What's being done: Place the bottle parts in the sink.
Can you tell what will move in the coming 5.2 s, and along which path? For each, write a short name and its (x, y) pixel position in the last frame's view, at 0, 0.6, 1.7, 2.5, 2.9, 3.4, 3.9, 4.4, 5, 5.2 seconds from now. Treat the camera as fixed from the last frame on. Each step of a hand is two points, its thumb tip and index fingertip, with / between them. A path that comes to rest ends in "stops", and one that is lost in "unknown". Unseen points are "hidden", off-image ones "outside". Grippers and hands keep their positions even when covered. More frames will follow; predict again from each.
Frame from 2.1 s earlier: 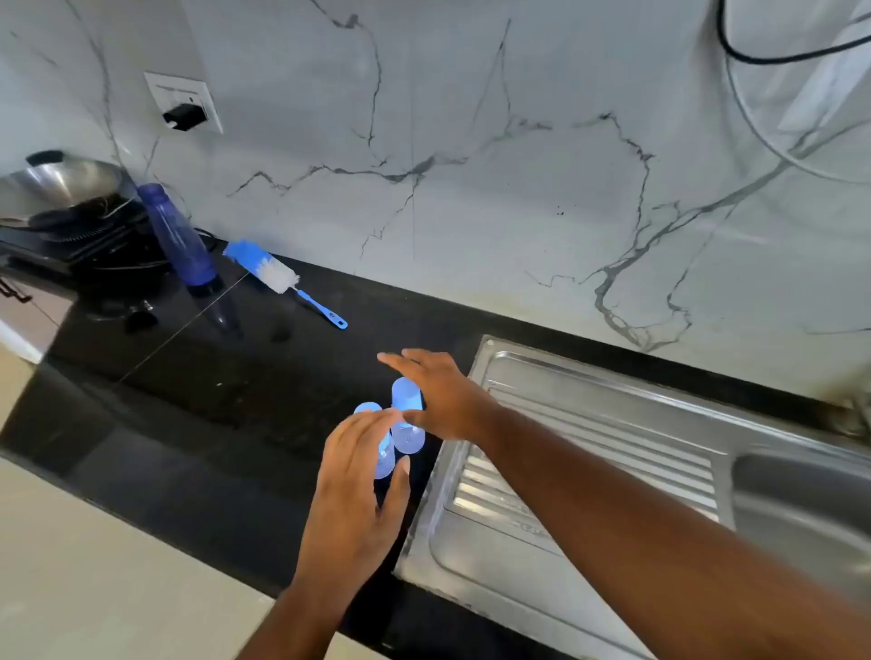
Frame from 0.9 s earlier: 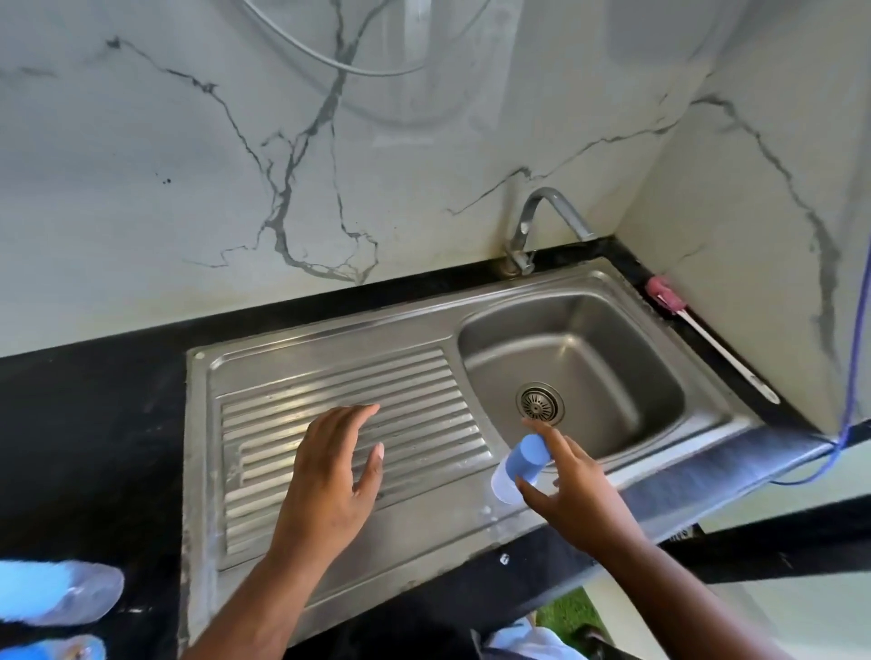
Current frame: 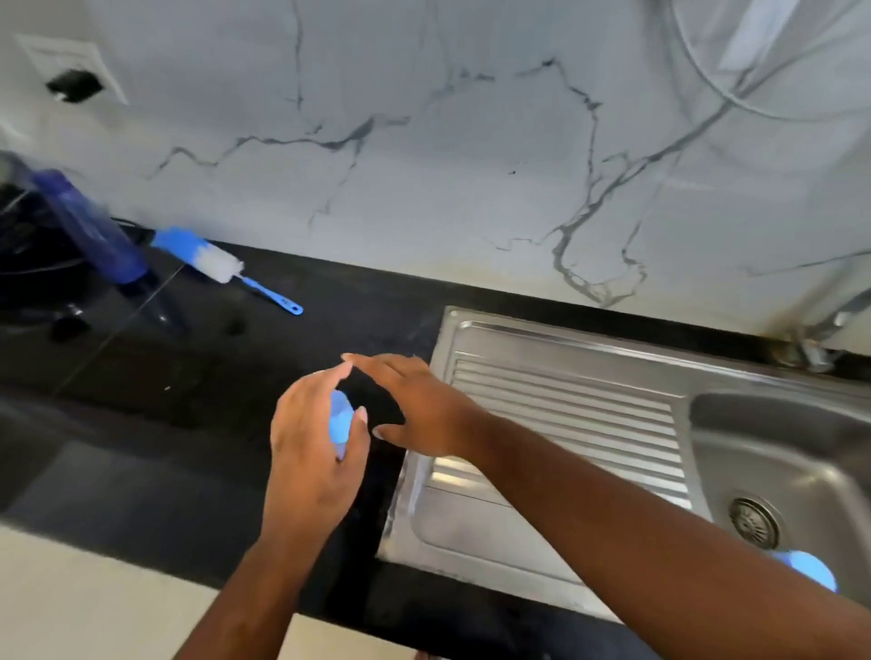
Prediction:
small clear printed baby bottle: (317, 492) (317, 492) (317, 492) (324, 496) (425, 431) (746, 487) outside (815, 520) (760, 538) (754, 523)
clear baby bottle: (383, 453) (430, 470) (649, 556) stops
dark blue domed bottle cap: (309, 471) (309, 471) (309, 471) (320, 476) (483, 408) outside outside outside (870, 563) outside
light blue bottle cap: (340, 419) (454, 434) hidden (696, 547) stops
bright blue screw ring: hidden hidden hidden hidden hidden hidden hidden outside (838, 528) (837, 536)
clear bottle nipple: hidden hidden hidden hidden hidden hidden hidden outside (845, 518) hidden
left hand: (360, 409)/(345, 371) (408, 427)/(399, 386) (562, 450)/(562, 407) (293, 422)/(292, 391) (469, 433)/(453, 376) outside outside outside (850, 557)/(823, 515) (848, 565)/(824, 526)
right hand: (374, 427)/(351, 354) (448, 456)/(449, 412) (645, 509)/(649, 431) (329, 490)/(304, 450) (458, 423)/(476, 387) outside outside outside (853, 582)/(837, 546) (861, 585)/(844, 551)

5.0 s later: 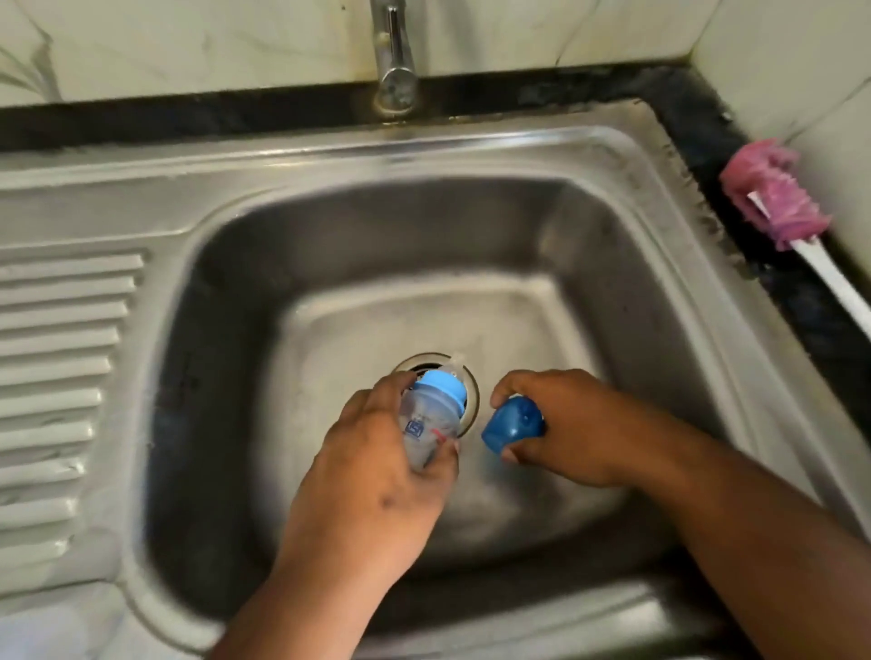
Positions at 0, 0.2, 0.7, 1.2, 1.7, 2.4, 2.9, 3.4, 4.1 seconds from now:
small clear printed baby bottle: (429, 420) (424, 462) (433, 488) (431, 480) (453, 594) outside hidden hidden (318, 601)
dark blue domed bottle cap: (512, 425) (516, 461) (592, 550) (571, 550) hidden hidden hidden hidden hidden
bright blue screw ring: (442, 388) (435, 405) (445, 374) (462, 363) (519, 338) (522, 333) (550, 324) (517, 330) (491, 325)
clear bottle nipple: (453, 365) hidden hidden hidden hidden hidden hidden hidden (533, 312)
left hand: (454, 435)/(424, 370) (447, 454)/(421, 392) (439, 428)/(421, 376) (449, 409)/(426, 343) (476, 396)/(469, 309) (488, 347)/(452, 304) (488, 345)/(432, 261) (433, 303)/(392, 247) (388, 430)/(341, 416)
right hand: (499, 461)/(489, 406) (499, 468)/(490, 412) (552, 442)/(527, 401) (538, 452)/(550, 409) (518, 267)/(496, 308) (507, 257)/(504, 341) (524, 251)/(517, 313) (488, 283)/(486, 302) (463, 365)/(490, 303)

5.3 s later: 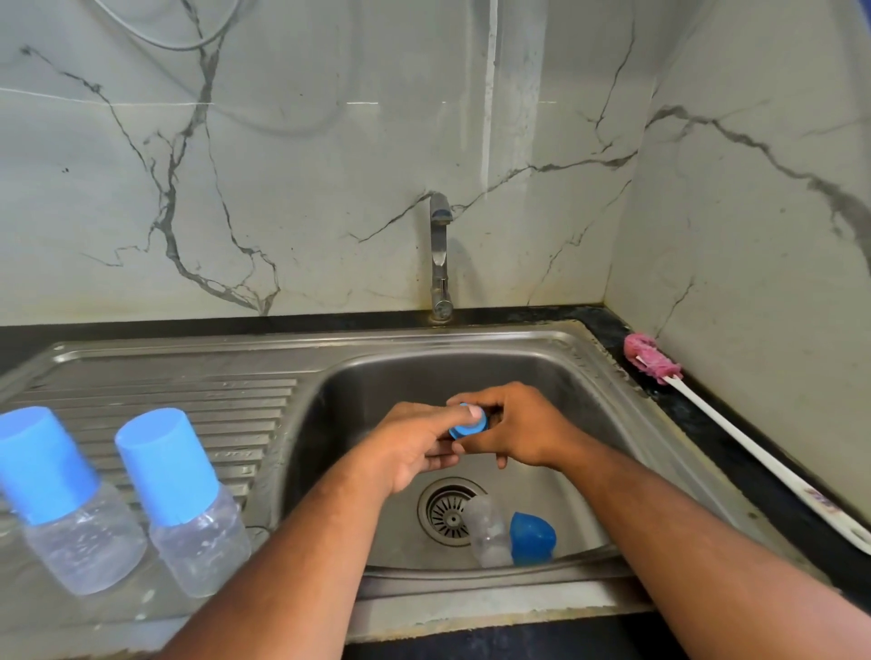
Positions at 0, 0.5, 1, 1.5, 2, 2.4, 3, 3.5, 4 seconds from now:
bright blue screw ring: (468, 423) (462, 414) (448, 409) (466, 405) (461, 399) (466, 386) (531, 496) stops
clear bottle nipple: hidden hidden hidden (464, 406) (452, 420) (441, 431) (450, 416) (459, 419) (464, 397)
left hand: (482, 414)/(473, 423) (466, 414)/(466, 409) (447, 402)/(449, 398) (467, 405)/(472, 401) (457, 396)/(468, 398) (448, 407)/(462, 418) (450, 412)/(455, 415) (455, 402)/(458, 402) (454, 397)/(453, 386)
right hand: (458, 447)/(449, 414) (453, 435)/(440, 396) (438, 428)/(428, 392) (459, 422)/(449, 392) (452, 419)/(445, 398) (456, 389)/(459, 390) (515, 455)/(528, 450) (466, 405)/(458, 406) (473, 391)/(459, 388)

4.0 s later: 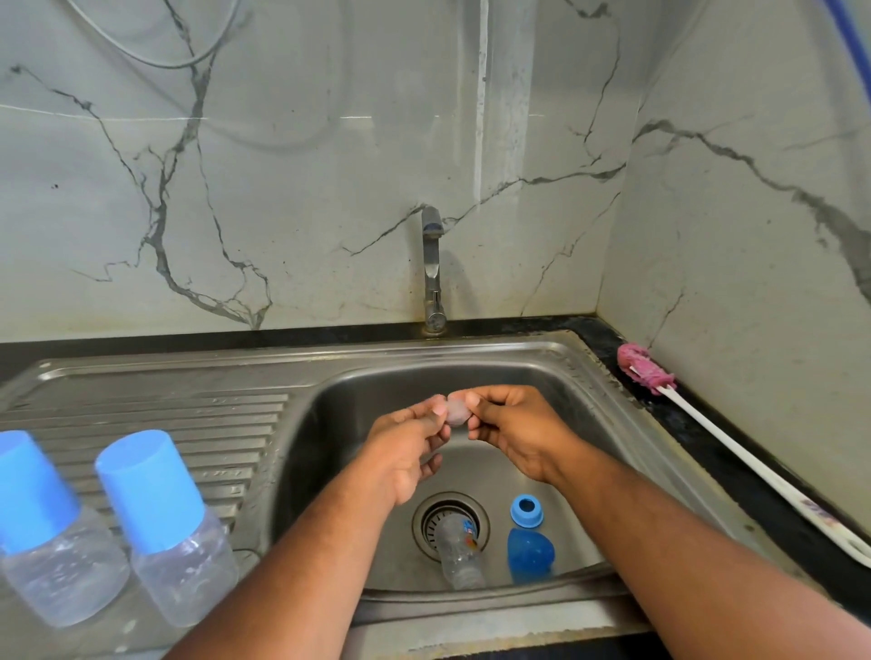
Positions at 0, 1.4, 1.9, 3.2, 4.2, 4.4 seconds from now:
slim clear baby bottle: (188, 572) (188, 572) (188, 572) (435, 443) (443, 438) (447, 436)
light blue bottle cap: (150, 490) (150, 490) (150, 490) (414, 373) (486, 427) (482, 429)
pale blue screw ring: hidden hidden hidden (427, 402) (464, 434) (466, 432)
clear bottle nipple: (457, 411) hidden hidden hidden (521, 471) (521, 471)
left hand: (448, 411)/(446, 400) (443, 423)/(441, 413) (388, 407)/(394, 371) (441, 362)/(395, 341) (476, 463)/(467, 437) (472, 455)/(466, 428)
right hand: (467, 404)/(453, 401) (493, 413)/(483, 406) (462, 439)/(450, 438) (424, 462)/(426, 423) (465, 395)/(478, 422) (477, 391)/(480, 422)

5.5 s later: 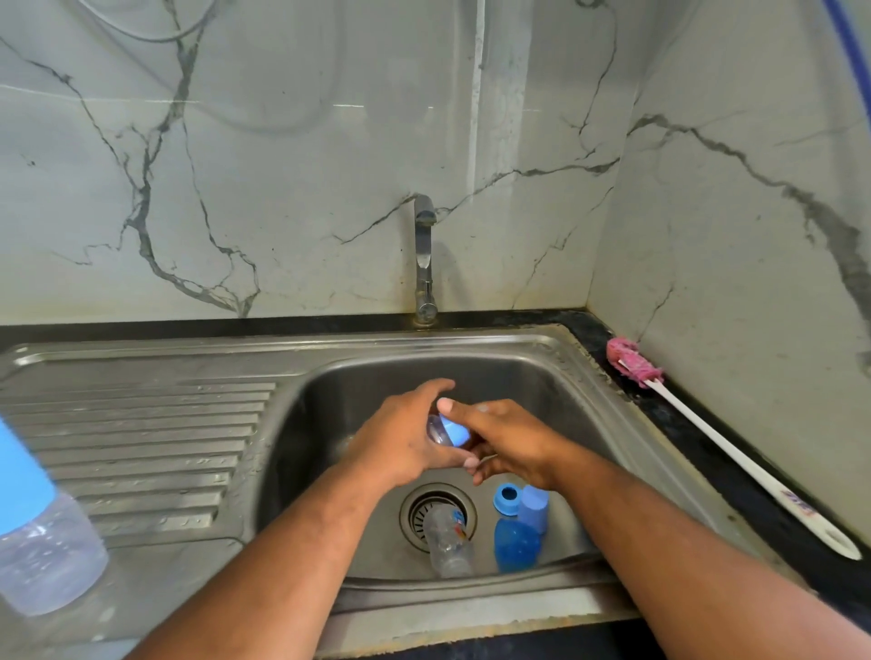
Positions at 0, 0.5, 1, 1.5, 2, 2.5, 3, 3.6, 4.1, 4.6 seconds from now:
slim clear baby bottle: (435, 431) (461, 421) (444, 437) (438, 444) (439, 412) (441, 400) (422, 402) (415, 480) (409, 542) (409, 542)
pale blue screw ring: (455, 429) (480, 408) (474, 412) (473, 410) (484, 392) (489, 383) (481, 376) (453, 425) (455, 410) (446, 420)
clear bottle nipple: hidden (512, 389) (504, 386) (498, 386) (508, 380) (511, 375) (506, 371) (470, 416) (463, 398) (443, 417)
left hand: (476, 461)/(453, 376) (483, 447)/(458, 400) (475, 433)/(467, 434) (461, 407)/(471, 446) (430, 379)/(446, 404) (425, 371)/(438, 400) (397, 366)/(412, 412) (384, 564)/(342, 556) (439, 425)/(450, 420) (452, 420)/(453, 418)
right hand: (441, 402)/(445, 439) (461, 371)/(478, 417) (466, 374)/(485, 412) (458, 378)/(472, 412) (462, 372)/(474, 396) (468, 365)/(473, 389) (465, 369)/(468, 367) (438, 448)/(442, 421) (439, 432)/(436, 403) (437, 445)/(427, 399)

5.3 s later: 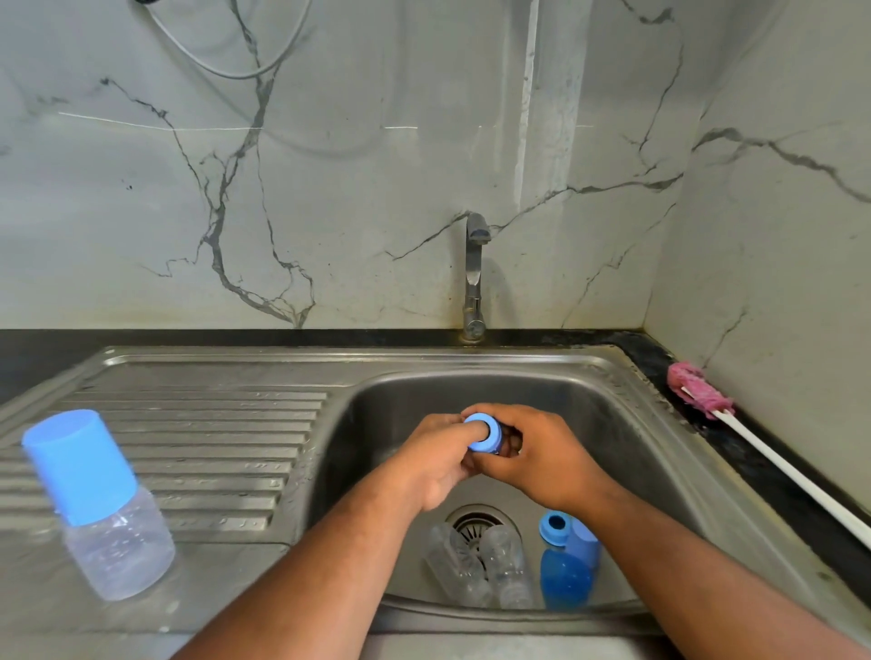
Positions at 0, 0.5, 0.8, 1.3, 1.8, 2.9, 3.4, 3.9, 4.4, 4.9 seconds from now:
clear baby bottle: (120, 544) (120, 544) (120, 544) (120, 544) (120, 544) (176, 494) (424, 390) (444, 465) (402, 428) (417, 453)
light blue bottle cap: (79, 465) (79, 465) (79, 465) (79, 465) (79, 465) (148, 434) (454, 348) (504, 385) (544, 417) (549, 449)
pale blue screw ring: (482, 433) (513, 430) (520, 507) (532, 543) stops
clear bottle nipple: (469, 453) (453, 462) (448, 491) (435, 527) (435, 527) hidden hidden hidden hidden hidden
left hand: (487, 436)/(503, 431) (448, 454)/(443, 440) (444, 489)/(448, 476) (446, 489)/(449, 470) (443, 441)/(448, 434) (177, 482)/(112, 451) (459, 386)/(447, 316) (494, 459)/(471, 452) (449, 428)/(434, 416) (467, 450)/(446, 437)
right hand: (470, 459)/(460, 418) (494, 436)/(509, 404) (520, 522)/(513, 490) (529, 504)/(519, 476) (507, 439)/(492, 423) (505, 450)/(491, 442) (519, 429)/(502, 398) (496, 448)/(447, 383) (523, 431)/(523, 407) (551, 472)/(536, 432)

